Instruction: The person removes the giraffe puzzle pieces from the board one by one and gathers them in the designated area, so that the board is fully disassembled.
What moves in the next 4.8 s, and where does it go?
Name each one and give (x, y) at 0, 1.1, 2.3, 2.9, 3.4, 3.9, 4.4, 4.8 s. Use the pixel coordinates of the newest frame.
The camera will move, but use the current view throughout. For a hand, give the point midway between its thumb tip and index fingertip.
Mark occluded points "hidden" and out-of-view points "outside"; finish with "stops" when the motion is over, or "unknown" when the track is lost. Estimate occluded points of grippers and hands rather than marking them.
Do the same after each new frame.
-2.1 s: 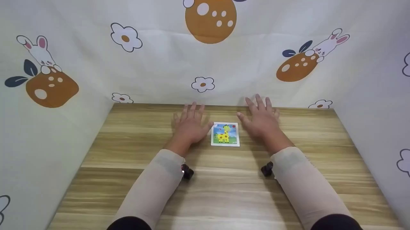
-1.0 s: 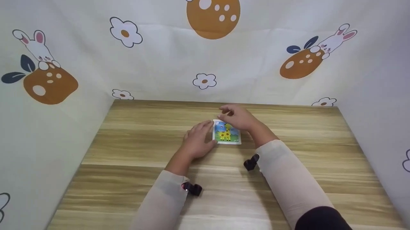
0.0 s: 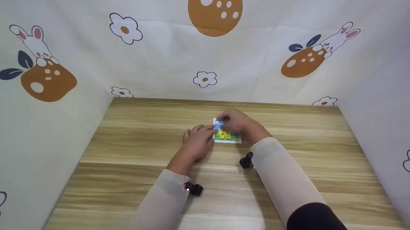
blue sky corner puzzle piece with white cloud: (219, 123) (219, 122) (250, 117) stops
right hand: (217, 126) (218, 123) (249, 119) (250, 121) (240, 119) (222, 121) (221, 128) (220, 129)

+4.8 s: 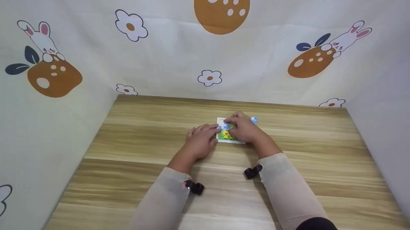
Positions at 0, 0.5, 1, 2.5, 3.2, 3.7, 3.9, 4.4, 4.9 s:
giraffe head puzzle piece: (231, 125) (231, 123) (232, 123) (266, 118) stops
right hand: (224, 128) (226, 126) (227, 125) (266, 119) (265, 121) (262, 119) (254, 118) (235, 119) (233, 129)

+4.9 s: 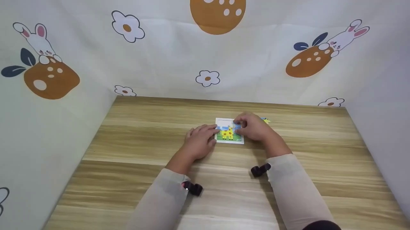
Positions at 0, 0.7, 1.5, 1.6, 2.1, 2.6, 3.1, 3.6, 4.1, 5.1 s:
blue corner puzzle piece with red mark: (238, 125) (237, 125) (237, 124) (237, 123) (238, 120) (256, 115) (273, 118) (277, 122) stops
right hand: (231, 129) (231, 131) (232, 126) (233, 126) (237, 122) (255, 116) (272, 119) (275, 123) (275, 121) (222, 127)

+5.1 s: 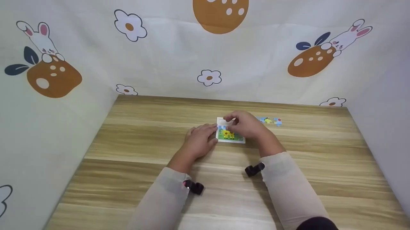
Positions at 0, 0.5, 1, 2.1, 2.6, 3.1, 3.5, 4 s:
blue-green puzzle piece with giraffe rump: (222, 130) (223, 130) (223, 130) (223, 129) (223, 129) (237, 125) (254, 124) (255, 128)
right hand: (223, 126) (221, 132) (219, 133) (219, 131) (220, 130) (235, 124) (253, 125) (254, 130)

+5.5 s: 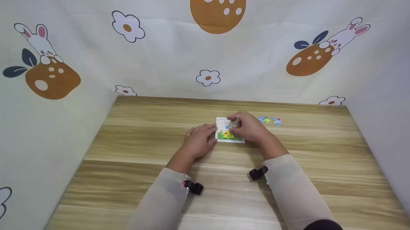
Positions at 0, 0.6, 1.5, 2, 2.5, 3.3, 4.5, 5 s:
yellow giraffe body puzzle piece: (229, 130) (230, 130) (231, 128) (236, 125) (261, 121) (266, 129) hidden hidden
right hand: (226, 127) (227, 131) (228, 131) (236, 125) (261, 122) (266, 129) (240, 125) (236, 130)

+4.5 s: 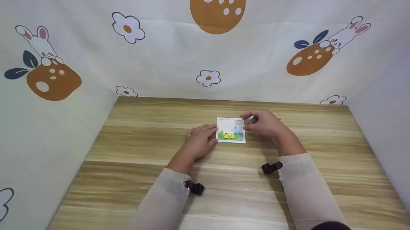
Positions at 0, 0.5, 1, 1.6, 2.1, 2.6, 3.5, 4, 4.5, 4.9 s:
light blue sky edge puzzle piece: (238, 130) (238, 130) (238, 129) (238, 130) (239, 128) (255, 123) (278, 129) stops
right hand: (240, 125) (237, 130) (236, 132) (235, 132) (237, 130) (253, 126) (277, 130) (278, 129) (258, 127) (234, 130)

